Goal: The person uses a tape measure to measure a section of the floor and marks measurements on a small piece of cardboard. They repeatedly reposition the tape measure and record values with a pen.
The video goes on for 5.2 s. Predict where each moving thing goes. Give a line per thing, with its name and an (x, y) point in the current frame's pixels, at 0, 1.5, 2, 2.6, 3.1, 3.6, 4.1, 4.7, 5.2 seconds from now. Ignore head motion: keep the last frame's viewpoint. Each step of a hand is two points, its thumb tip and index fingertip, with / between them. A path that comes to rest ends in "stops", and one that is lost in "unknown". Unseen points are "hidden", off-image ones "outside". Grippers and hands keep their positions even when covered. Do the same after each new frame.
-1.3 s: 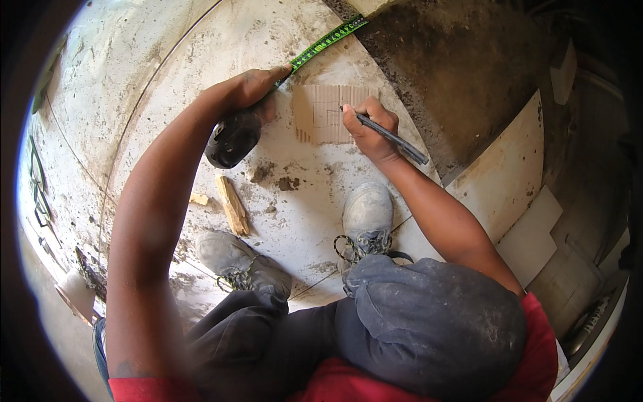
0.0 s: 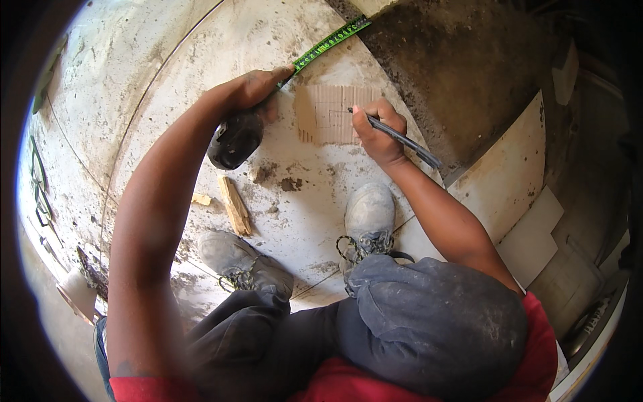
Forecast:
black tape measure with green blade: (235, 142) (176, 83) stops
black pen: (397, 137) (410, 85) (410, 86) (412, 88) (298, 9) (286, 7) stops
left hand: (293, 68)/(270, 113) (230, 7)/(204, 52) (228, 13)/(206, 50) (230, 12)/(208, 50) (233, 11)/(211, 49) (232, 11)/(209, 54) stops
right hand: (352, 112)/(368, 120) (378, 52)/(387, 60) (377, 52)/(386, 60) (375, 54)/(384, 57) outside outside outside (279, 1)/outside (277, 1)/outside

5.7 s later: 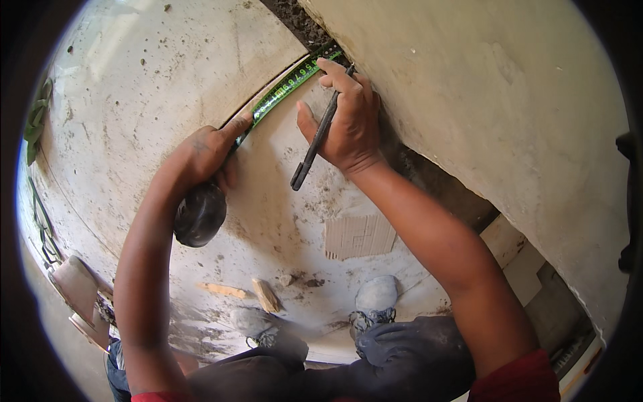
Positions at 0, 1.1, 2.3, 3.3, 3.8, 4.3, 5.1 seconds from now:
black tape measure with green blade: (200, 215) (199, 215) (198, 215) (201, 214) (203, 202) (264, 284) (282, 266)
black pen: (320, 132) (316, 128) (311, 124) (306, 125) (301, 124) (393, 242) (383, 212)
left hand: (249, 115)/(230, 175) (248, 114)/(229, 175) (247, 114)/(230, 171) (251, 109)/(231, 168) (250, 106)/(231, 156) (295, 207)/(283, 247) (321, 189)/(298, 229)
right hand: (303, 106)/(325, 78) (302, 104)/(328, 54) (299, 107)/(317, 70) (291, 104)/(330, 53) (286, 102)/(321, 49) (374, 219)/(406, 194) (369, 192)/(399, 163)

